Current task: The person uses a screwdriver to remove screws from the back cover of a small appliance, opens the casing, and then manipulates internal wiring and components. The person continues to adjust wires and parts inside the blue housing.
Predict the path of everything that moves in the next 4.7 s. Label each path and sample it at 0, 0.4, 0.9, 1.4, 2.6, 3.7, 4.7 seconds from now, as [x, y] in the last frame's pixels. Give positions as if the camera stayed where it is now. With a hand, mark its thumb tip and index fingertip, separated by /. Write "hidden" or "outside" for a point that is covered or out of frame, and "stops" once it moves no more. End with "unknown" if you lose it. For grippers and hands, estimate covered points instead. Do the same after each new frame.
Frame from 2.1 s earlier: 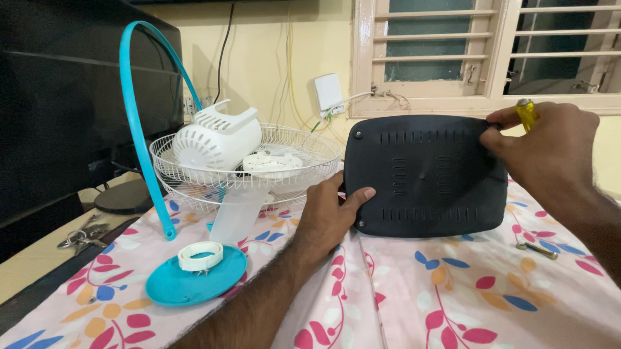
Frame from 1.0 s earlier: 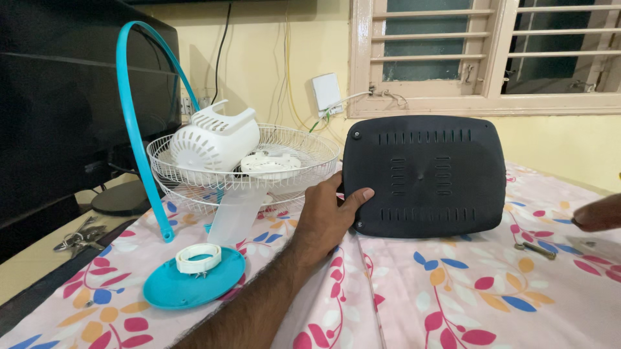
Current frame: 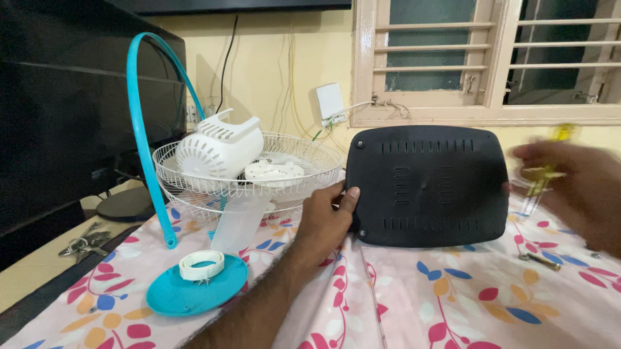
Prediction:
yellow-handled screwdriver: [546, 170] [385, 215] [371, 211] [382, 214] [429, 198] hidden [408, 156]
black rubber foot with screw: [362, 233] [362, 233] [366, 230] [367, 233] hidden [613, 270] [613, 270]
left hand: [354, 193]/[354, 197] [362, 193]/[360, 197] [360, 194]/[357, 195] [361, 192]/[360, 197] [362, 194]/[362, 198] [361, 197]/[357, 197] [363, 192]/[351, 177]
right hand: [523, 208]/[513, 199] [361, 245]/[376, 231] [362, 237]/[376, 229] [373, 235]/[370, 224] [388, 217]/[392, 219] [498, 189]/[496, 206] [387, 155]/[383, 164]

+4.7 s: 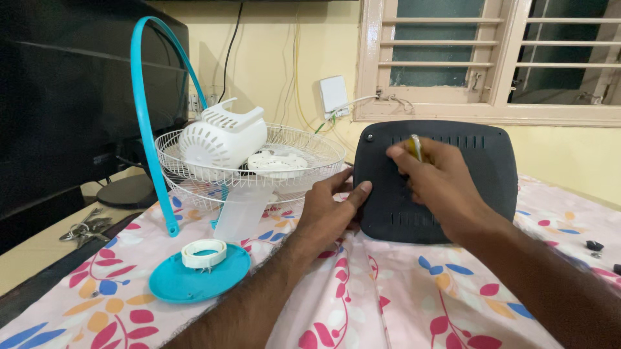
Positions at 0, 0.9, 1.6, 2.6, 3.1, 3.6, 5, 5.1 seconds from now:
yellow-handled screwdriver: [415, 150] [390, 131] [390, 145] [416, 138] [524, 162] outside [549, 157] [542, 172]
black rubber foot with screw: [369, 138] [371, 138] [376, 150] [388, 151] [456, 169] [563, 208] hidden hidden
left hand: [367, 186]/[356, 171] [372, 193]/[361, 164] [371, 196]/[358, 168] [372, 194]/[359, 165] [372, 194]/[364, 165] [374, 195]/[366, 166] [376, 193]/[368, 164] [372, 195]/[362, 176]
right hand: [394, 149]/[389, 158] [369, 140]/[379, 132] [375, 150]/[374, 143] [373, 156]/[387, 150] [458, 179]/[469, 165] [560, 225]/[561, 215] [496, 168]/[508, 155] [488, 180]/[513, 164]

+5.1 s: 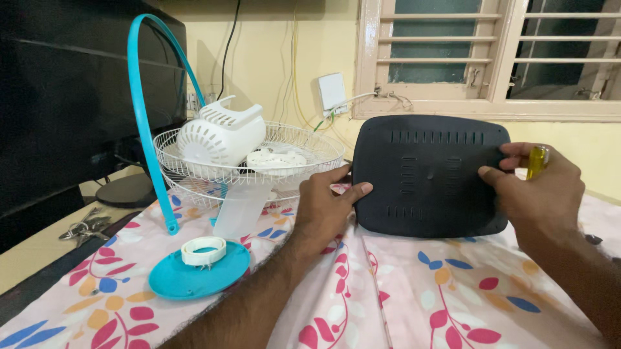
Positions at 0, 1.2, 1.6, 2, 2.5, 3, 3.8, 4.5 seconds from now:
yellow-handled screwdriver: [537, 164] [539, 175] [545, 173] [552, 169] [554, 169] [553, 163] [499, 178] [480, 189]
black vented cover plate: [432, 176] [426, 176] [427, 175] [423, 169] [421, 169] [421, 154] [285, 74] [308, 155]
white vented motor cover: [221, 136] [221, 136] [221, 136] [221, 136] [221, 136] [221, 136] [210, 137] [196, 138]
left hand: [368, 190]/[359, 171] [361, 187]/[346, 180] [370, 195]/[345, 181] [368, 194]/[342, 174] [360, 188]/[334, 167] [350, 170]/[333, 156] [305, 129]/[302, 110] [297, 161]/[299, 156]
right hand: [484, 173]/[508, 157] [478, 177]/[506, 192] [478, 171]/[510, 184] [487, 161]/[510, 171] [494, 157]/[504, 168] [504, 141]/[499, 157] [450, 173]/[452, 188] [429, 187]/[439, 208]

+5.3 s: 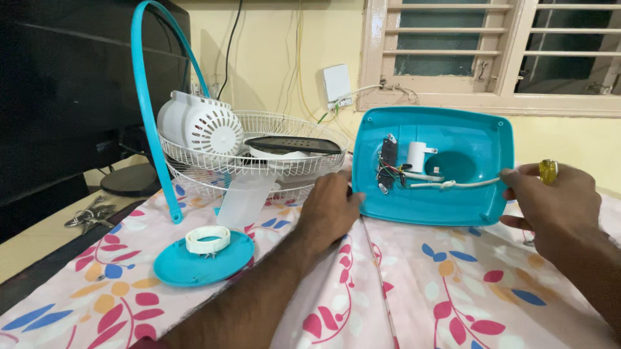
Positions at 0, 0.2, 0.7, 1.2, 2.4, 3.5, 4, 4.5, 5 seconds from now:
yellow-handled screwdriver: [547, 174] [538, 174] [555, 160] [476, 177] [413, 205] [415, 210] stops
left hand: [365, 193]/[356, 175] [356, 187]/[353, 181] [366, 195]/[357, 178] [365, 198]/[354, 172] [378, 201]/[388, 200] [380, 203]/[385, 192] [386, 203]/[387, 190] stops
right hand: [509, 178]/[526, 178] [508, 182]/[511, 180] [513, 164]/[527, 169] [489, 147]/[473, 171] [412, 202]/[421, 220] [414, 209]/[418, 225] stops

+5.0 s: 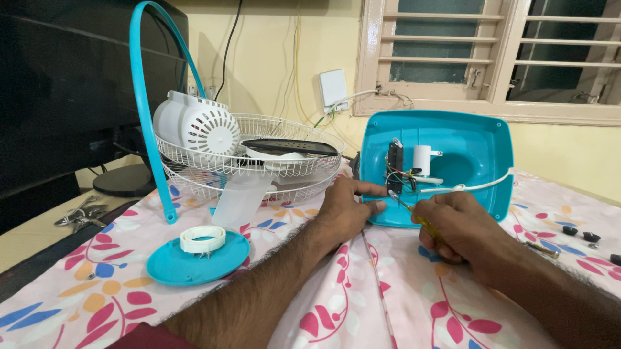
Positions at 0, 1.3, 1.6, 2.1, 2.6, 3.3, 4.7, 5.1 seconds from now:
yellow-handled screwdriver: [414, 212] [405, 205] [402, 209] [406, 203] [405, 206] [416, 206] [406, 204] [401, 204]
right hand: [414, 209]/[416, 226] [409, 211]/[421, 226] [402, 219]/[417, 220] [413, 205]/[424, 223] [411, 208]/[421, 225] [416, 213]/[417, 214] [419, 201]/[414, 222] [408, 210]/[402, 217]

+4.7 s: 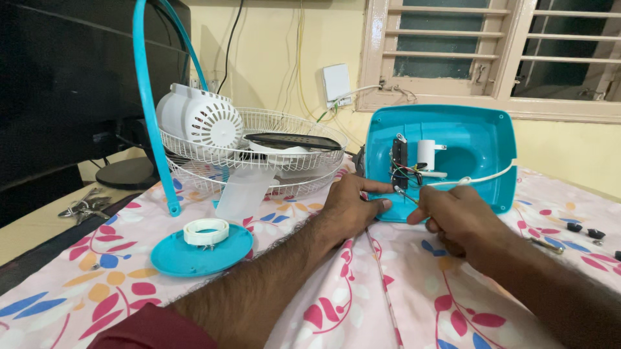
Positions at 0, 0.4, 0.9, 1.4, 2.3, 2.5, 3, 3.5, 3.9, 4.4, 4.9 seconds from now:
yellow-handled screwdriver: [412, 201] [407, 200] [409, 197] [423, 219] [416, 198] [409, 196] [413, 199] [429, 213] [420, 219] [411, 202] [423, 204]
right hand: [426, 198]/[420, 219] [414, 206]/[408, 213] [414, 206]/[421, 217] [417, 203]/[405, 213] [417, 206]/[415, 199] [418, 193]/[429, 216] [416, 213]/[420, 219] [422, 203]/[418, 213] [414, 200]/[397, 217] [413, 206]/[420, 217] [425, 202]/[423, 215]

